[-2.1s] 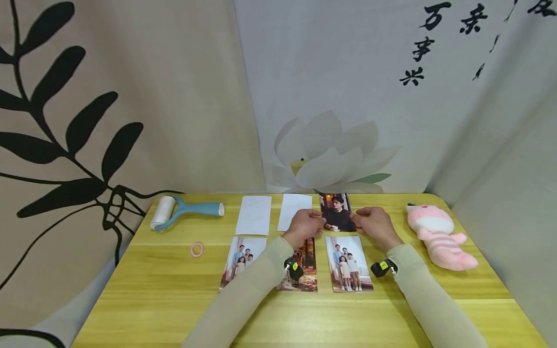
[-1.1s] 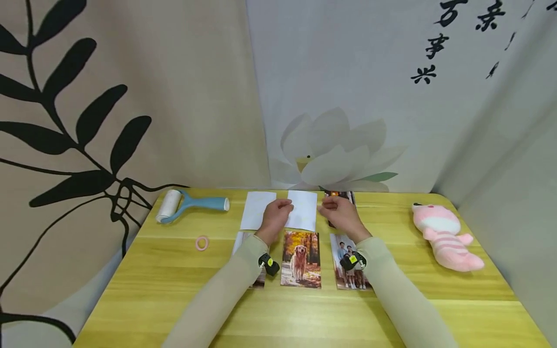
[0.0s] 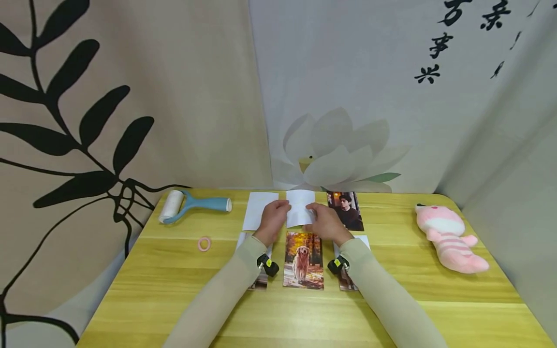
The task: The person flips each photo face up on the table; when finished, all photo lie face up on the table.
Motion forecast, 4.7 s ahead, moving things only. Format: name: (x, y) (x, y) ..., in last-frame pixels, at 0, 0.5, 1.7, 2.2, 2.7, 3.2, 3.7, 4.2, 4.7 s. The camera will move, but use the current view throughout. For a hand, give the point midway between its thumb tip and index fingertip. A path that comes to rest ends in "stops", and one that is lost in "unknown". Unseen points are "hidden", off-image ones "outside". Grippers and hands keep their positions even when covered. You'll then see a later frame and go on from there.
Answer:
close-up portrait photo of a man: (300, 208) (300, 204) (300, 195) (305, 196) (306, 199) (308, 201) (309, 200) (304, 200) (306, 205)
left hand: (285, 203) (283, 208) (290, 200) (307, 206) (310, 212) (290, 207) (288, 213) stops
right hand: (300, 217) (300, 215) (297, 202) (302, 196) (302, 201) (313, 199) (315, 198) (315, 204) (314, 215)

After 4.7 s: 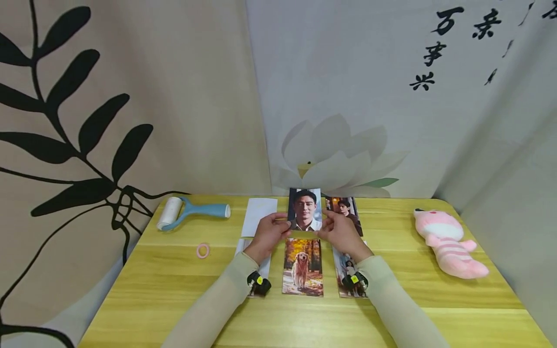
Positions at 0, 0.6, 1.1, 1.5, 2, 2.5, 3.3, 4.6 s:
left hand: (285, 219) (285, 223) (285, 224) (285, 224) (286, 223) (274, 218) (237, 216) (240, 216)
right hand: (313, 220) (311, 223) (311, 222) (310, 223) (312, 221) (303, 218) (269, 218) (258, 223)

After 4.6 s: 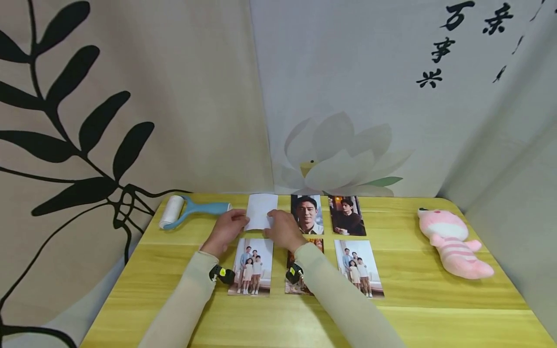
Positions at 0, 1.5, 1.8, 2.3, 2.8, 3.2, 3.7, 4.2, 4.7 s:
photo of a dog in autumn woods: (261, 212) (268, 202) (275, 200) (277, 206) (275, 203) (273, 203) (268, 204) (267, 206) (265, 211)
left hand: (242, 215) (257, 209) (271, 212) (284, 221) (270, 214) (251, 215) (248, 218) (245, 216) (243, 219)
right hand: (261, 222) (262, 213) (267, 213) (275, 220) (275, 218) (276, 219) (277, 215) (277, 216) (274, 223)

